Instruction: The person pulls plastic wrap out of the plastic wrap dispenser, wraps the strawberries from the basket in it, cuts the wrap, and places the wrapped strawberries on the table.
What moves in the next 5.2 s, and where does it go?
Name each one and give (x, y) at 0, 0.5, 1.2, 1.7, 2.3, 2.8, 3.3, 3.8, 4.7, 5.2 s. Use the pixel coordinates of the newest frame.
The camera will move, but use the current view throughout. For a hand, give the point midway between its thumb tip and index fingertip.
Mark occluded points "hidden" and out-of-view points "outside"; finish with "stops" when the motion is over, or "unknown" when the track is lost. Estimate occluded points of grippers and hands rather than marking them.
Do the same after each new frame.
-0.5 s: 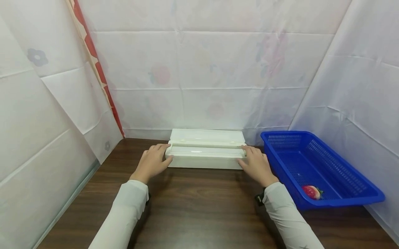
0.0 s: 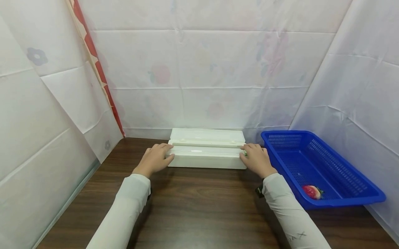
left hand: (168, 151) (169, 152) (169, 151) (169, 150) (172, 147) (172, 146) (172, 145) (171, 143) (171, 139) (172, 137)
right hand: (236, 151) (234, 151) (234, 151) (235, 152) (233, 150) (231, 150) (232, 149) (233, 145) (234, 141) (234, 139)

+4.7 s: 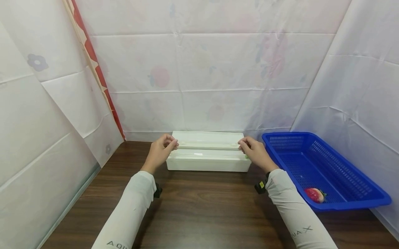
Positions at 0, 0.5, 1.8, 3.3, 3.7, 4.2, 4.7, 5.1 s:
clear plastic wrap: (208, 150) (209, 149) (209, 146) (208, 143) (208, 143) (208, 142) stops
left hand: (171, 142) (172, 140) (172, 135) (170, 131) (170, 130) (169, 128) (169, 126) (169, 124)
right hand: (235, 143) (235, 141) (237, 136) (239, 131) (239, 130) (239, 128) (240, 127) (241, 125)

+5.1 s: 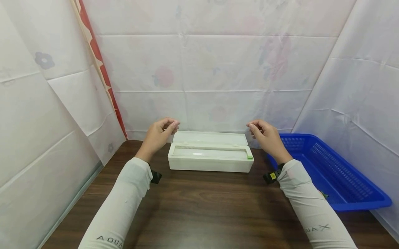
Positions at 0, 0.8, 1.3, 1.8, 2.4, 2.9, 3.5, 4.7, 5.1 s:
clear plastic wrap: (212, 140) (212, 138) (212, 138) (213, 137) (213, 137) (213, 135) (214, 135) stops
left hand: (173, 124) (173, 121) (173, 120) (172, 119) (170, 117) (170, 115) (169, 114) (168, 111) (168, 110)
right hand: (244, 126) (245, 124) (246, 123) (247, 121) (249, 119) (250, 117) (251, 115) (254, 112) (256, 111)

